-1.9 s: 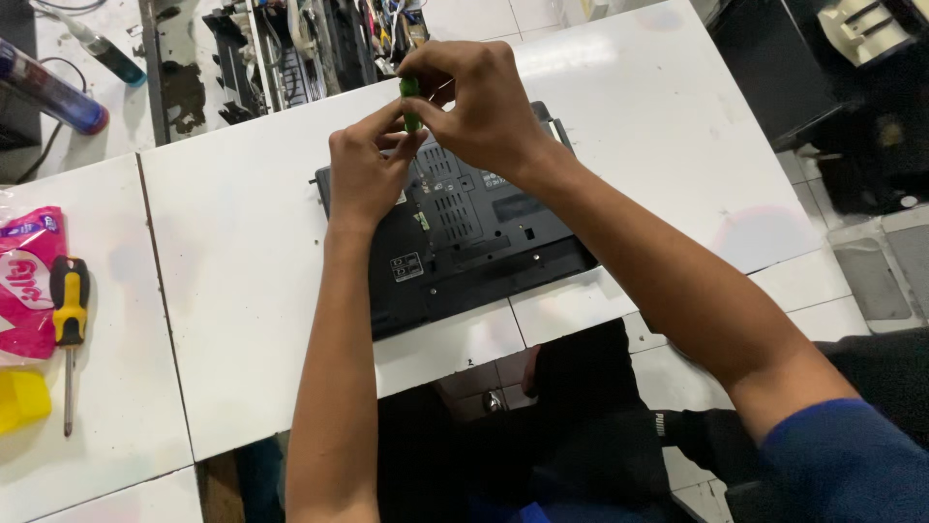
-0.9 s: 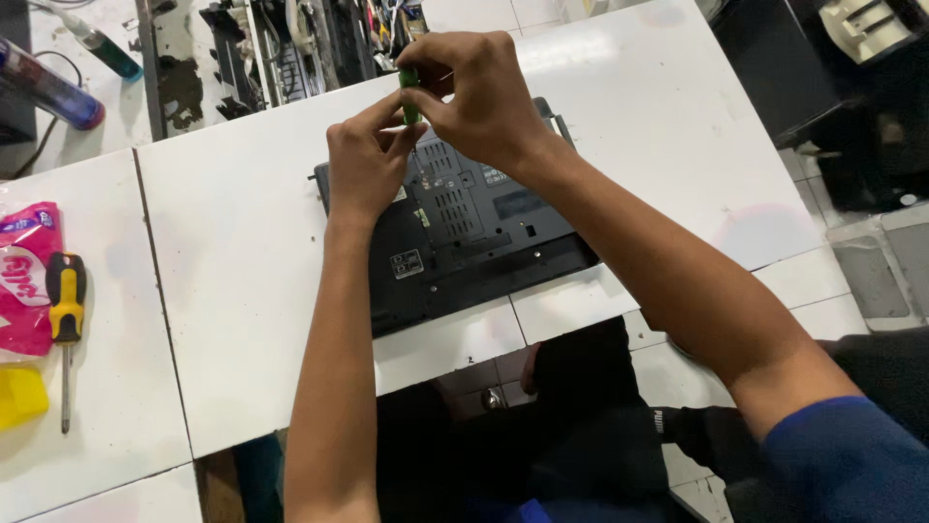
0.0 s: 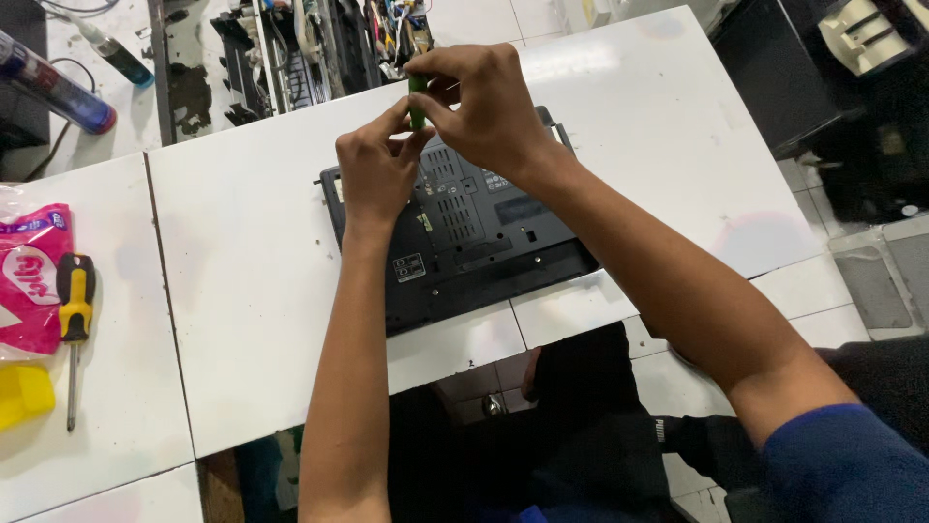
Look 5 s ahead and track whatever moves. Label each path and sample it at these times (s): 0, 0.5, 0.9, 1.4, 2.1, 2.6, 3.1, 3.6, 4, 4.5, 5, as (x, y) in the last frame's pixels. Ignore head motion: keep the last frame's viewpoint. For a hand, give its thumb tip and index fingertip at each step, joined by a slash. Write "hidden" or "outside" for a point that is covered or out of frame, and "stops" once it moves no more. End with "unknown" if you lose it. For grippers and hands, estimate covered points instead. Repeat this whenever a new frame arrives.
right hand: (408, 97)/(405, 67) (405, 96)/(400, 69) (404, 97)/(402, 68) (418, 90)/(407, 73) (414, 88)/(422, 79) (405, 96)/(407, 71) (404, 103)/(394, 76) (406, 95)/(407, 72) (418, 98)/(406, 70) (427, 99)/(411, 69) (428, 102)/(411, 70)

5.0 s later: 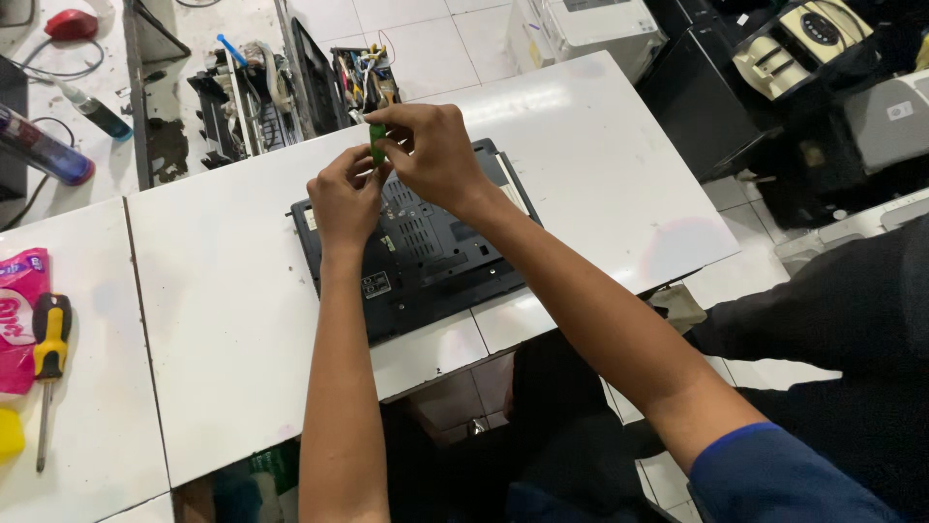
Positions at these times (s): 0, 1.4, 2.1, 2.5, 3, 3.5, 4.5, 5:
right hand: (380, 141)/(362, 116) (376, 141)/(361, 115) (361, 142)/(350, 121) (367, 142)/(340, 123) (358, 127)/(354, 111) (345, 131)/(350, 123) (354, 127)/(358, 120) (355, 126)/(350, 117)

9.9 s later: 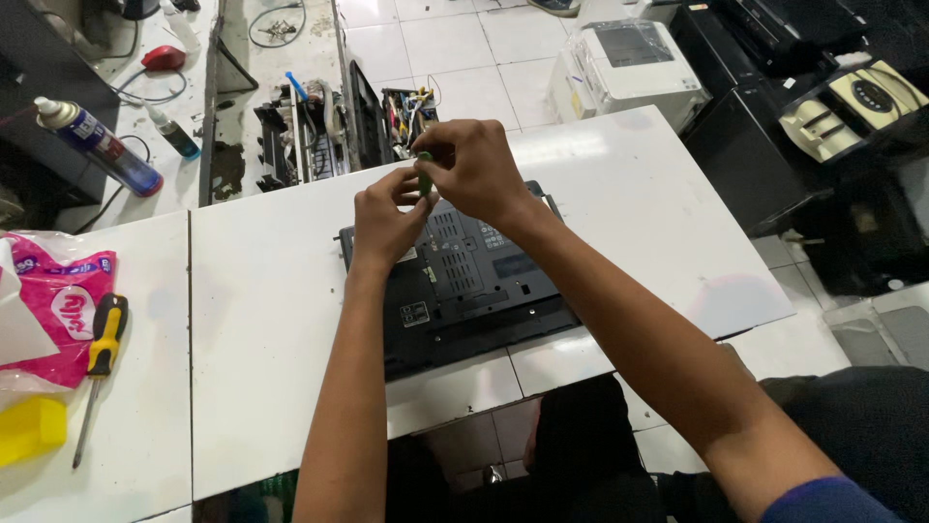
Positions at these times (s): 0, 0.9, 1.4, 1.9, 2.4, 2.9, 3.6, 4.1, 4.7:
left hand: (439, 191)/(430, 168) (442, 190)/(428, 173) (437, 202)/(429, 178) (431, 203)/(428, 181) (430, 210)/(429, 183) (429, 209)/(427, 188) stops

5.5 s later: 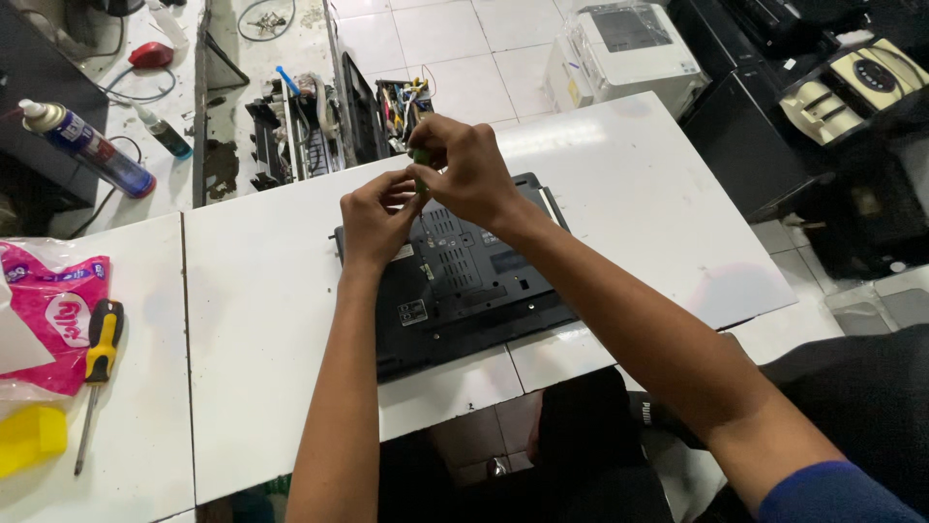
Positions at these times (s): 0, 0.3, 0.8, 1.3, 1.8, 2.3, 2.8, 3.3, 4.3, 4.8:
left hand: (432, 188)/(419, 170) (429, 188)/(420, 167) (434, 183)/(417, 171) (436, 202)/(421, 179) (427, 201)/(420, 183) (433, 199)/(426, 179) (426, 204)/(423, 182) (412, 215)/(422, 187) (411, 210)/(419, 184) (434, 193)/(426, 177)
right hand: (408, 168)/(406, 141) (408, 168)/(407, 142) (409, 160)/(405, 140) (416, 159)/(405, 132) (403, 168)/(411, 137) (412, 162)/(404, 143) (409, 162)/(405, 127) (418, 146)/(413, 124) (414, 156)/(411, 136) (410, 164)/(406, 138)

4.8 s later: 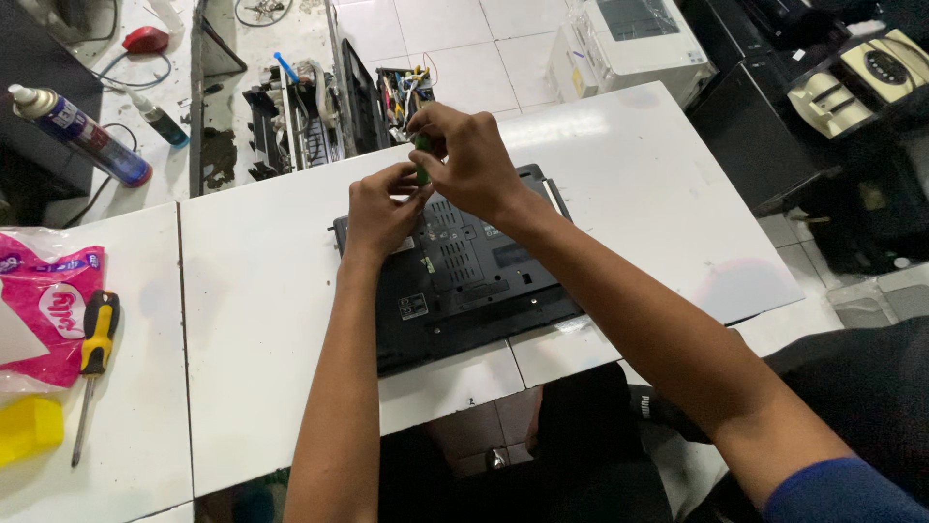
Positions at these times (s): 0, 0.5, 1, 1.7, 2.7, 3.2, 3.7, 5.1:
left hand: (435, 184)/(428, 167) (404, 209)/(406, 200) (422, 235)/(413, 217) (440, 246)/(399, 205) (441, 246)/(404, 206) (440, 245)/(404, 205) (426, 178)/(429, 170) (437, 168)/(421, 164)

